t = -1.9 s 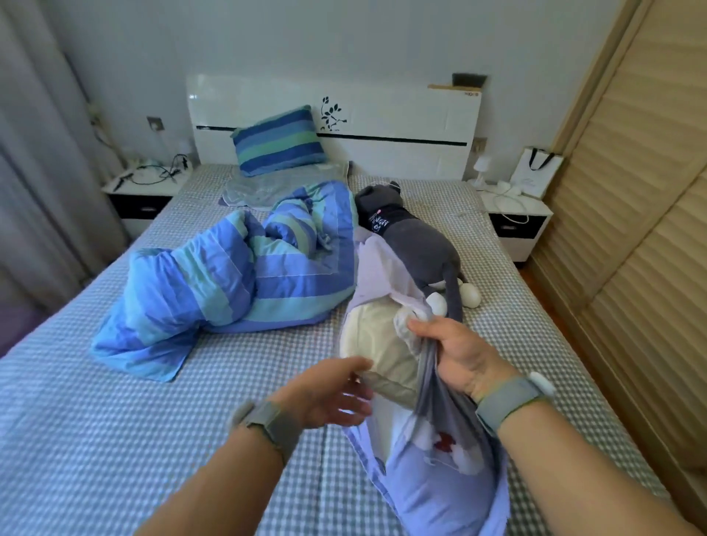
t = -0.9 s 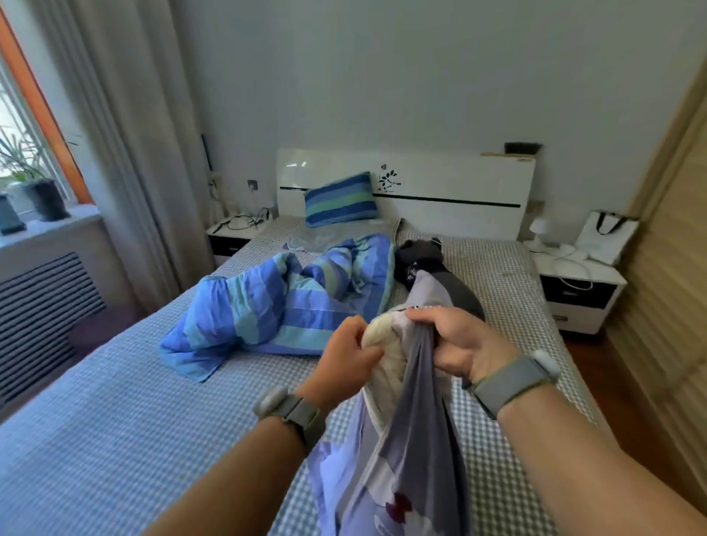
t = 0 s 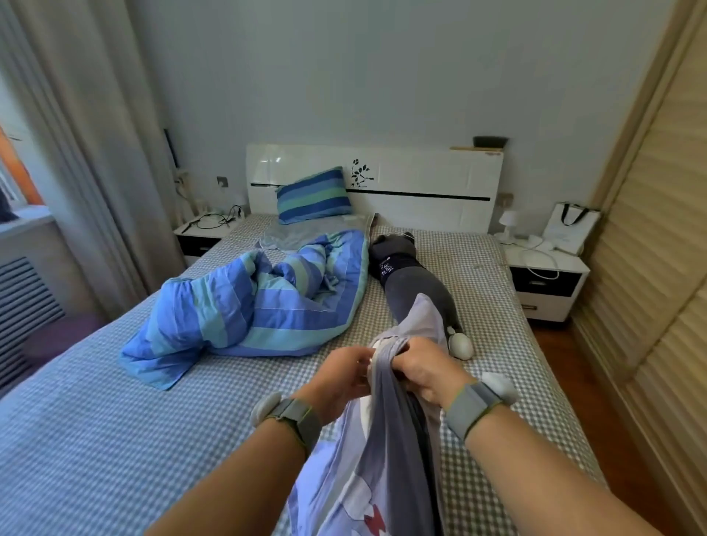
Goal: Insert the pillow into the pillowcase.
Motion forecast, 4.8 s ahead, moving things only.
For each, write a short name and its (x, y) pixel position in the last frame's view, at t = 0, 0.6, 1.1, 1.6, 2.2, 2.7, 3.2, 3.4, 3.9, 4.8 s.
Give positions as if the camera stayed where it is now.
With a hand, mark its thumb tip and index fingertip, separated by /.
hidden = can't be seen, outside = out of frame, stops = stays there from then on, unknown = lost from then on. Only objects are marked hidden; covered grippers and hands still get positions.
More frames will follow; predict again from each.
purple cat-print pillowcase: (381, 448) (401, 445) (401, 462) (395, 476) (394, 450) (363, 307) (356, 365) (373, 397) (357, 365) (277, 351)
cream pillow insert: (368, 409) (374, 449) (375, 481) (385, 439) hidden hidden hidden hidden hidden hidden
left hand: (378, 366)/(389, 367) (378, 357)/(401, 360) (389, 431)/(393, 442) (399, 454)/(416, 464) (384, 369)/(371, 393) (341, 311)/(334, 319) (318, 276)/(308, 298) (329, 303)/(314, 309) (351, 238)/(342, 238) (210, 161)/(208, 151)
right hand: (377, 366)/(375, 356) (406, 379)/(397, 382) (394, 427)/(396, 437) (420, 473)/(407, 475) (470, 381)/(472, 385) (405, 238)/(401, 238) (418, 246)/(416, 254) (441, 300)/(443, 312) (501, 230)/(506, 254) (414, 141)/(431, 169)

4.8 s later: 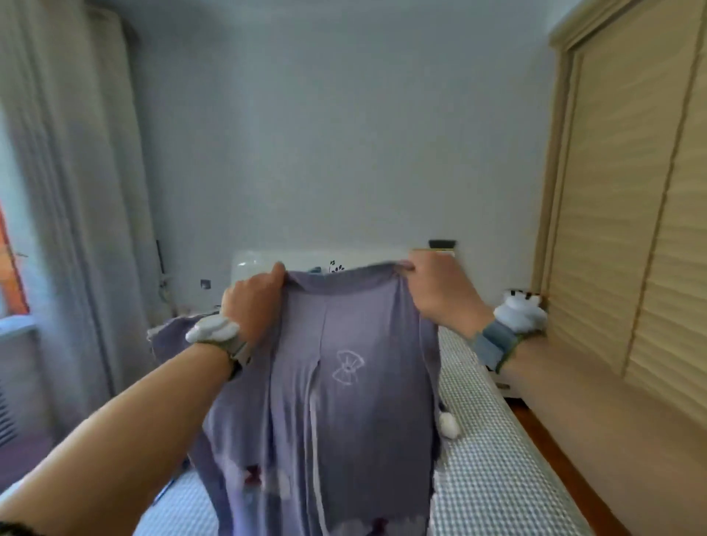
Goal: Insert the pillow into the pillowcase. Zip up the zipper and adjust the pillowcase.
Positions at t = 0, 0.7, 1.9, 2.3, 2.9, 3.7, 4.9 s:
purple cat-print pillowcase: (326, 403) (361, 458) (412, 531) (379, 406) (386, 448) (427, 454) (420, 397)
left hand: (275, 280)/(275, 274) (390, 388)/(390, 374) outside (259, 379)/(259, 389) (271, 370)/(270, 380) (346, 356)/(337, 318) (393, 295)/(394, 298)
right hand: (404, 269)/(414, 283) (446, 415)/(435, 414) (520, 532)/outside (488, 360)/(480, 372) (506, 358)/(498, 369) (510, 372)/(498, 383) (474, 315)/(471, 314)

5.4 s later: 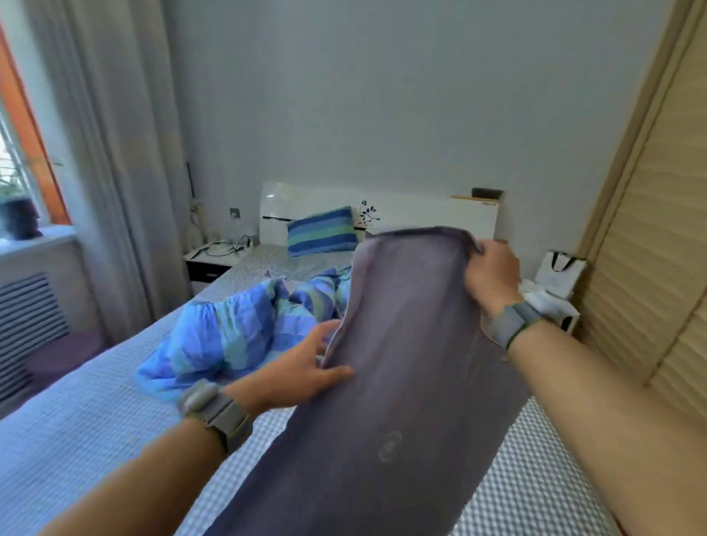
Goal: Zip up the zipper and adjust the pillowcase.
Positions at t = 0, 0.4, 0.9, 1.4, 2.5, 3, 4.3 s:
purple cat-print pillowcase: (398, 398) (389, 434) (373, 426) (395, 433) (441, 370) (406, 535) (379, 503)
cream pillow insert: hidden hidden hidden hidden hidden (407, 498) (400, 484)
left hand: (353, 371)/(349, 333) (353, 345)/(345, 349) (275, 373)/(255, 387) (313, 352)/(294, 369) (355, 355)/(341, 365) outside (256, 508)/(258, 509)
right hand: (476, 251)/(471, 268) (427, 334)/(417, 306) (460, 331)/(458, 335) (533, 379)/(527, 383) (582, 393)/(583, 401) outside (318, 500)/(317, 494)

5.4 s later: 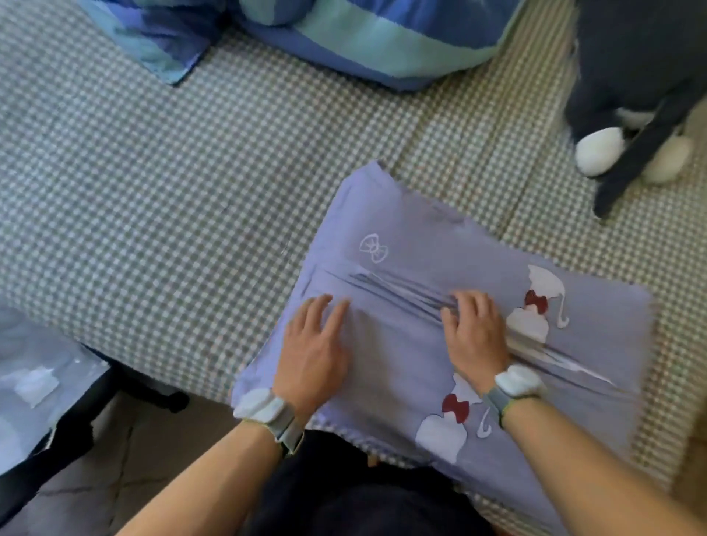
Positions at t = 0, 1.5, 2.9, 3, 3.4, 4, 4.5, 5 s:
purple cat-print pillowcase: (458, 343) (490, 365) (577, 391) (575, 390) (575, 394) (547, 389) (560, 392) (539, 380)
cream pillow insert: (519, 349) (555, 364) (578, 366) (580, 367) (589, 375) (548, 365) (571, 370) hidden
left hand: (336, 341)/(344, 300) (525, 363)/(536, 358) (647, 417)/(635, 408) (647, 426)/(627, 408) (656, 416)/(648, 418) (657, 410)/(622, 410) (643, 417)/(625, 405) (524, 346)/(520, 344)
right hand: (454, 321)/(458, 312) (606, 433)/(604, 409) (637, 419)/(650, 431) (640, 418)/(651, 431) (647, 411)/(651, 432) (657, 418)/(628, 423) (655, 423)/(659, 442) (660, 412)/(638, 418)

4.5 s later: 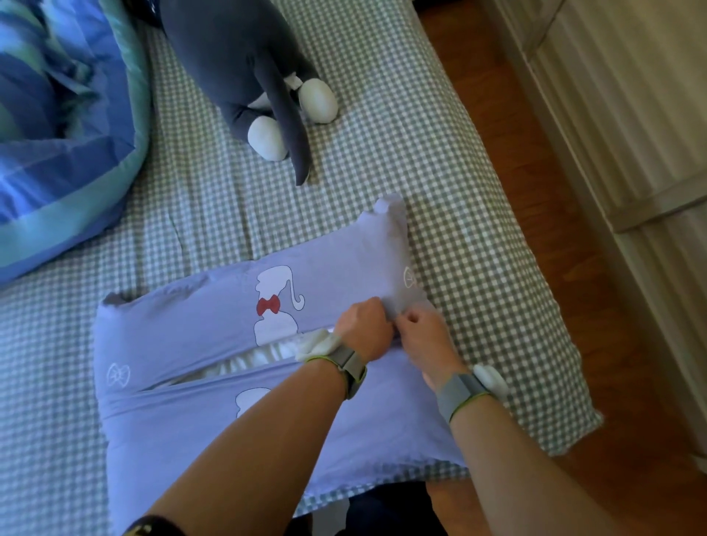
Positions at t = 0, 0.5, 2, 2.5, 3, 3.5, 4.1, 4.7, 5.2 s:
purple cat-print pillowcase: (276, 376) (277, 372) (228, 389) (261, 379) (273, 376) (105, 316) hidden outside outside
left hand: (389, 321)/(378, 321) (252, 354)/(247, 355) (99, 420)/(114, 415) (126, 395)/(125, 384) (271, 372)/(268, 356) outside unknown
right hand: (396, 319)/(400, 335) (408, 301)/(404, 318) (220, 376)/(218, 379) (308, 334)/(316, 336) (419, 305)/(418, 328) outside unknown

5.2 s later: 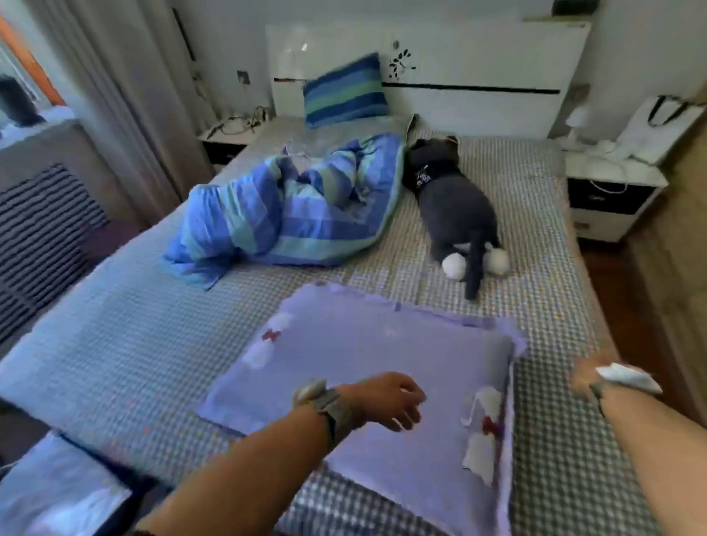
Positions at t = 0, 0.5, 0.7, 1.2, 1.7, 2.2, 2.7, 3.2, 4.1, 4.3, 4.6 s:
purple cat-print pillowcase: (376, 381) (376, 381) (369, 363) (331, 341) (314, 332) (361, 250) (402, 177) (460, 279) (392, 422) stops
left hand: (422, 409)/(422, 418) (312, 395)/(304, 394) (290, 326)/(280, 333) (302, 321)/(293, 337) (292, 273)/(289, 276) (357, 77)/(322, 74) outside (449, 102)/(410, 153) (379, 373)/(380, 350) (338, 371)/(331, 352) (388, 361)/(391, 339)

